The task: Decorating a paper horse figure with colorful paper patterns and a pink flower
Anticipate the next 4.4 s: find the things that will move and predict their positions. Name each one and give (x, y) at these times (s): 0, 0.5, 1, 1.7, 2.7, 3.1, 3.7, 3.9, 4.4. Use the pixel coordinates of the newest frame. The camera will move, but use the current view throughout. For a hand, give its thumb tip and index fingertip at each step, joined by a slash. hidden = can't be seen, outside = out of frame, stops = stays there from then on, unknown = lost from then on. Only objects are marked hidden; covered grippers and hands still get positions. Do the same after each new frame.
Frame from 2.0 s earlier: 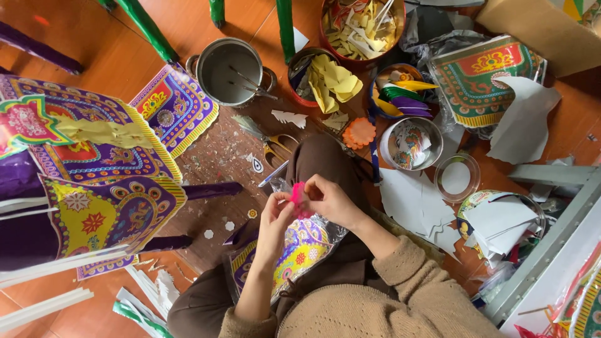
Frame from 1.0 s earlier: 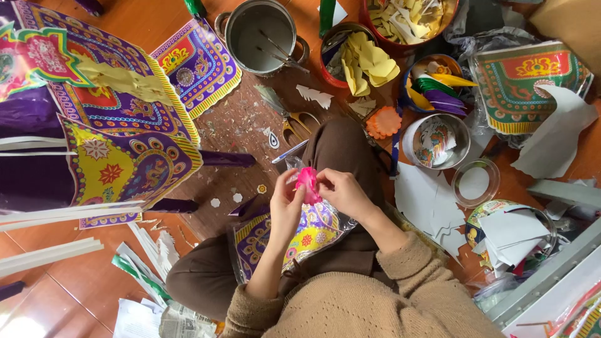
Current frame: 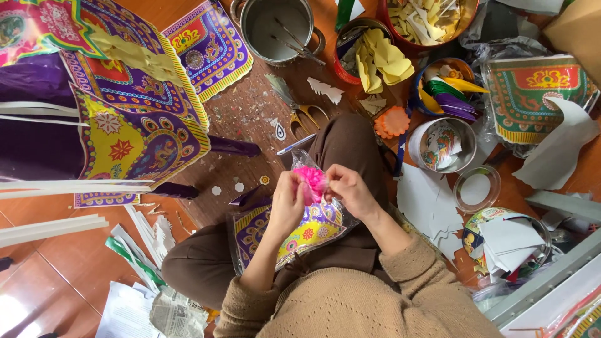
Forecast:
pink and white paper flower: (309, 183) (332, 180) (315, 180) (291, 179) (295, 166) (303, 171) (301, 178) (300, 175) (298, 181)
stack of pink paper flowers: (314, 186) (334, 182) (397, 136) (392, 144) stops
left hand: (301, 184)/(301, 186) (321, 189)/(325, 176) (322, 189)/(328, 175) (292, 185)/(293, 184) (298, 177)/(294, 165) (310, 183)/(305, 175) (295, 178)/(296, 178) (292, 178)/(297, 178) (303, 186)/(299, 182)
right hand: (327, 184)/(325, 184) (338, 180)/(333, 175) (407, 147)/(410, 141) (355, 155)/(357, 151) (307, 193)/(300, 167) (303, 181)/(304, 180) (306, 184)/(309, 180) (304, 187)/(310, 180) (298, 200)/(305, 185)

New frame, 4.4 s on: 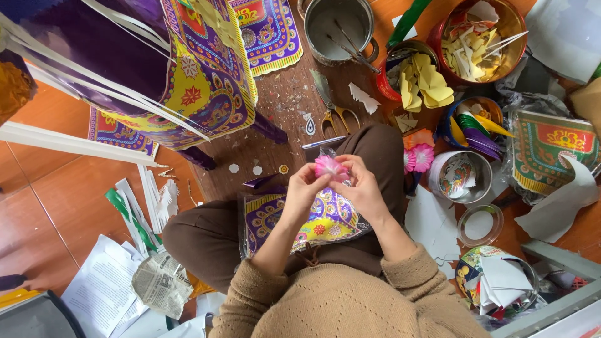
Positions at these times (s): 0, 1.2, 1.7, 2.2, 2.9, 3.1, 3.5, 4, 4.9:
pink and white paper flower: (330, 169) (329, 169) (330, 163) (317, 168) (322, 175) (323, 178) (325, 177) (322, 175) (277, 157)
long thin glue brush: (354, 54) (354, 54) (354, 54) (354, 54) (354, 54) (354, 54) (354, 54) (354, 54) (347, 32)
left hand: (335, 174)/(330, 170) (322, 174)/(323, 171) (314, 171)/(313, 169) (310, 165)/(316, 161) (324, 179)/(319, 167) (321, 183)/(315, 163) (319, 180)/(311, 163) (322, 176)/(321, 167) (272, 153)/(272, 154)
right hand: (325, 187)/(334, 175) (335, 173)/(339, 173) (339, 170)/(340, 166) (325, 180)/(321, 171) (324, 177)/(324, 167) (327, 177)/(330, 175) (331, 172)/(334, 172) (325, 171)/(327, 170) (363, 49)/(363, 48)

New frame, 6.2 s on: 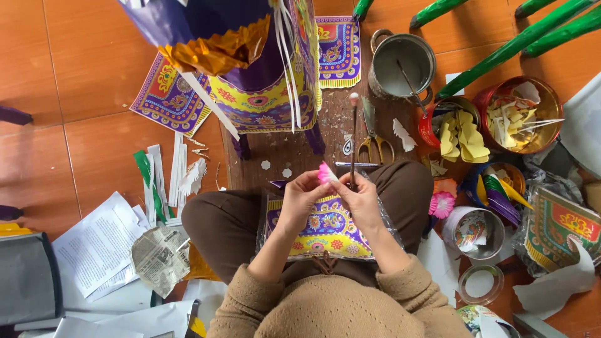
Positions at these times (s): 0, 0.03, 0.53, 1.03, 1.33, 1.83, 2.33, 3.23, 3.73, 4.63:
pink and white paper flower: (327, 175) (327, 175) (328, 183) (327, 186) (326, 185) (333, 182) (333, 185) (333, 187) stops
long thin glue brush: (353, 141) (352, 141) (358, 140) (365, 139) (367, 138) (368, 138) (368, 138) (368, 143) (363, 143) (358, 145)
left hand: (331, 183)/(327, 174) (331, 184)/(327, 174) (333, 188)/(326, 180) (316, 183)/(318, 186) (313, 182)/(318, 184) (315, 181)/(323, 180) (319, 179)/(320, 171) (331, 194)/(321, 168) (330, 193)/(318, 166) (323, 193)/(318, 166)
right hand: (332, 182)/(337, 186) (333, 182)/(337, 187) (332, 192)/(337, 175) (337, 186)/(344, 165) (340, 184)/(348, 164) (342, 181)/(350, 163) (345, 183)/(352, 164) (345, 181)/(352, 164) (337, 190)/(348, 164) (338, 187)/(344, 168)

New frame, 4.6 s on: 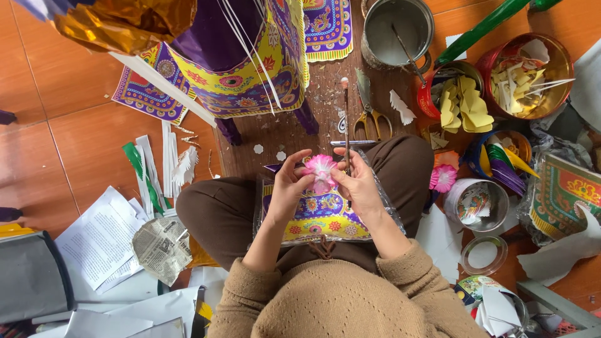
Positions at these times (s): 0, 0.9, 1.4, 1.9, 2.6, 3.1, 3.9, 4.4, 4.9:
pink and white paper flower: (321, 173) (318, 171) (317, 169) (312, 167) (322, 170) (326, 174) (324, 176) (292, 142) (298, 141)
long thin glue brush: (347, 126) (348, 125) (333, 130) (355, 125) (350, 122) (327, 130) (337, 126) (339, 171) (344, 172)
left hand: (315, 178)/(308, 150) (322, 186)/(312, 154) (320, 180)/(310, 154) (313, 170)/(302, 154) (324, 181)/(309, 153) (331, 178)/(331, 172) (330, 171)/(330, 161) (286, 141)/(292, 127) (285, 142)/(294, 130)
right hand: (331, 170)/(336, 150) (328, 172)/(338, 146) (325, 178)/(338, 145) (336, 171)/(345, 146) (325, 173)/(339, 143) (329, 186)/(338, 144) (336, 180)/(345, 138) (358, 198)/(351, 179) (350, 191)/(344, 170)

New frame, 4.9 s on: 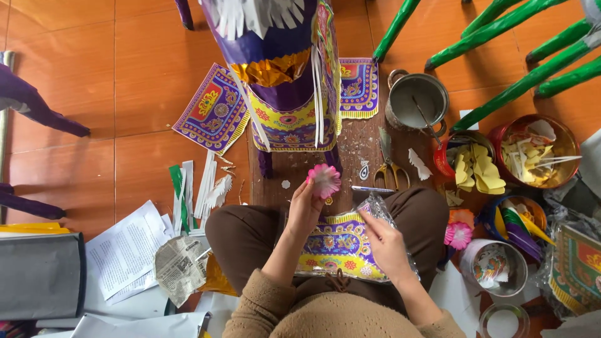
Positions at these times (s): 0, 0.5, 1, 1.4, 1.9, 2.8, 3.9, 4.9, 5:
pink and white paper flower: (324, 180) (321, 178) (332, 198) (345, 204) (358, 202) (303, 161) outside outside outside
long thin glue brush: (362, 212) (369, 199) (415, 127) stops
left hand: (313, 179)/(321, 171) (307, 177)/(316, 171) (322, 190)/(328, 188) (342, 198)/(351, 195) (350, 188)/(365, 189) (280, 175)/(311, 170) outside outside outside
right hand: (366, 230)/(362, 210) (381, 228)/(376, 210) (417, 150)/(419, 140) (442, 196)/(444, 197) (417, 191)/(415, 187) (298, 170)/(294, 166) outside outside outside

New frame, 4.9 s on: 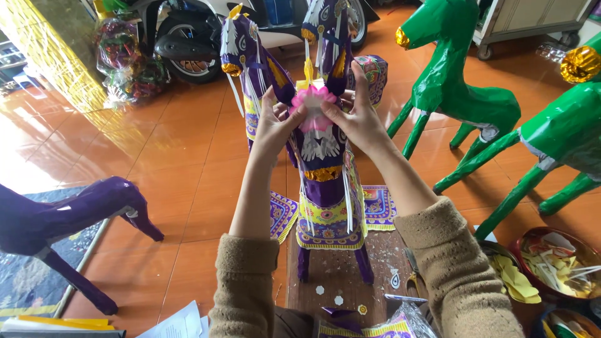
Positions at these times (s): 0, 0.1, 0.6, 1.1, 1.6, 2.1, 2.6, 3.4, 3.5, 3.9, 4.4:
left hand: (303, 109)/(272, 85) (298, 111)/(270, 85) (306, 119)/(277, 86) (304, 130)/(276, 94) (301, 126)/(273, 93) (266, 174)/(253, 160) (269, 302)/(270, 301) (274, 294)/(275, 300) (274, 293)/(275, 302) (275, 294)/(275, 299) (264, 300)/(264, 305)
right hand: (325, 104)/(354, 62) (341, 96)/(361, 60) (324, 122)/(312, 121) (348, 130)/(327, 125) (337, 134)/(319, 123) (399, 164)/(389, 157) (403, 256)/(405, 269) (401, 226)/(412, 221) (400, 228)/(406, 217) (484, 259)/(480, 254) (486, 267)/(482, 255)

